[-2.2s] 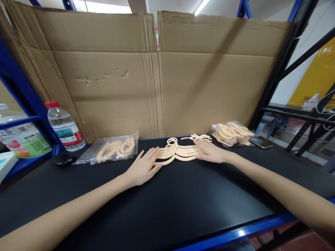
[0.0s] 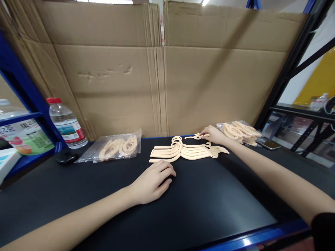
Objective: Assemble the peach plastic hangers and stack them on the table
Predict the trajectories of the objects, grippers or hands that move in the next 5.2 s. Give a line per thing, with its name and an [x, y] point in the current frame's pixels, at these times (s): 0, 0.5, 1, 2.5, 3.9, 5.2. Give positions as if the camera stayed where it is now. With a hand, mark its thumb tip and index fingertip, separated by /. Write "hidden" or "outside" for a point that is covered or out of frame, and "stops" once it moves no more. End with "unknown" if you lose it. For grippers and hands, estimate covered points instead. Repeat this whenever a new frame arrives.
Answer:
peach plastic hanger: [181, 154] [181, 154] hidden [202, 150] [201, 160] [195, 159]
small peach hanger end piece: [195, 137] [195, 136] [170, 166] [153, 154] [153, 154] [148, 177]
left hand: [170, 179]/[177, 179] [168, 180]/[175, 179] [174, 166]/[173, 170] [164, 162]/[163, 165] [165, 164]/[160, 167] [185, 223]/[199, 195]
right hand: [201, 136]/[199, 136] [198, 139]/[198, 140] [171, 171]/[169, 173] [201, 153]/[203, 162] [201, 164]/[199, 173] [195, 158]/[195, 160]

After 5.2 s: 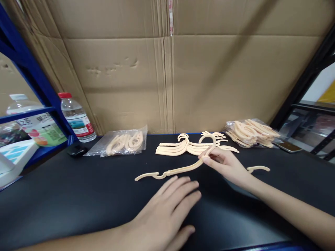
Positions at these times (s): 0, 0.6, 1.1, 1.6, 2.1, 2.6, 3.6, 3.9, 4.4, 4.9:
peach plastic hanger: [203, 159] [196, 168] [193, 162] [194, 160] [193, 158] stops
small peach hanger end piece: [152, 175] [145, 174] [144, 170] [145, 168] [147, 165] stops
left hand: [191, 229]/[207, 199] [188, 214]/[190, 177] [189, 202]/[185, 169] [183, 196]/[187, 169] [183, 196]/[186, 174] [182, 196]/[191, 179] [182, 194]/[190, 179] [181, 194]/[191, 181] stops
right hand: [203, 158]/[202, 160] [201, 158]/[198, 156] [195, 163]/[194, 146] [208, 155]/[205, 150] [224, 163]/[224, 165] [223, 162]/[224, 164] [221, 162]/[223, 162] [229, 147]/[227, 149] [226, 137]/[222, 137] unknown

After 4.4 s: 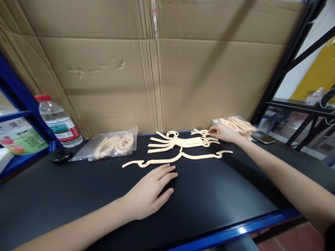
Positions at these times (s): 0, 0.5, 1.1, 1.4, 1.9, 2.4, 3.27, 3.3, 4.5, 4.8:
peach plastic hanger: [175, 144] [175, 144] [175, 144] [175, 144] [176, 144] [181, 129] [197, 146] [197, 146] [194, 150] [193, 152]
small peach hanger end piece: hidden hidden [194, 131] [169, 159] [154, 164] [145, 157] [136, 152] [136, 152] [143, 152] [144, 153]
left hand: [170, 190]/[180, 177] [170, 191]/[179, 178] [168, 182]/[173, 165] [170, 171]/[169, 164] [164, 166]/[158, 171] [158, 162]/[151, 162] [149, 154]/[144, 161] [150, 155]/[144, 161] [151, 160]/[150, 162] [152, 164]/[150, 167]

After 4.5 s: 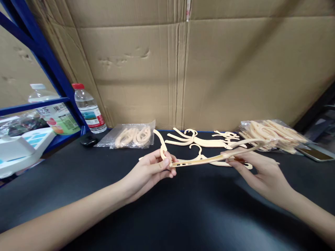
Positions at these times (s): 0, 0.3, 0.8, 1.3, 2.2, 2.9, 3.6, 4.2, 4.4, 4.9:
peach plastic hanger: [225, 156] [224, 158] [223, 162] [221, 160] [205, 160] [205, 161] [206, 157] stops
small peach hanger end piece: [164, 149] [165, 150] [163, 151] [154, 154] [150, 178] [155, 160] stops
left hand: [173, 159]/[171, 162] [174, 164]/[171, 167] [176, 167]/[167, 168] [175, 163]/[164, 166] [188, 216]/[202, 192] [186, 200]/[187, 167] [184, 195]/[185, 163] [183, 192]/[184, 163] stops
right hand: [233, 161]/[227, 160] [233, 162]/[225, 160] [230, 167]/[223, 166] [230, 168]/[223, 162] [216, 169]/[208, 166] [217, 169]/[210, 155] [217, 163]/[210, 152] [235, 155]/[228, 147] [238, 163]/[230, 153] [236, 158]/[232, 156]

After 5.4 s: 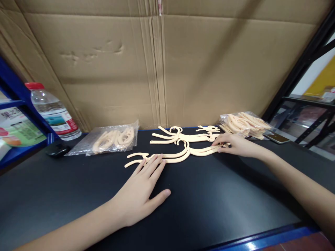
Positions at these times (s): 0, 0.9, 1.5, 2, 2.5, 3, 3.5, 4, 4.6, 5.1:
peach plastic hanger: [178, 137] [178, 137] [178, 137] [178, 137] [178, 137] [178, 137] [178, 137] [179, 138] [182, 130] [195, 130]
small peach hanger end piece: hidden hidden hidden hidden [208, 128] [208, 125] [172, 159] [143, 164] [134, 160] [131, 154]
left hand: [167, 191]/[169, 162] [170, 207]/[183, 183] [171, 202]/[180, 179] [168, 197]/[177, 182] [167, 195]/[177, 183] [166, 196]/[176, 184] [168, 181]/[170, 158] [155, 161]/[154, 166] [157, 166]/[148, 153] [151, 156]/[148, 155]
right hand: [215, 150]/[212, 149] [211, 165]/[208, 165] [210, 154]/[205, 152] [217, 139]/[213, 139] [212, 128]/[208, 130] [210, 123]/[210, 126] [177, 156]/[180, 161] [189, 139]/[186, 141] [195, 136]/[196, 137] [210, 142]/[207, 144]

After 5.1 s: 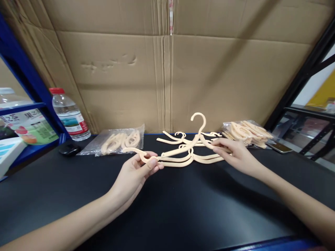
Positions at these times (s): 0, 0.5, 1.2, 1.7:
peach plastic hanger: [200, 136] [205, 148] [204, 151] [200, 157]
left hand: [160, 158]/[156, 157] [161, 160]/[158, 162] [161, 163]/[156, 166] [160, 168]/[151, 166]
right hand: [215, 148]/[211, 149] [215, 156]/[213, 157] [216, 156]/[212, 156] [216, 160]/[211, 159]

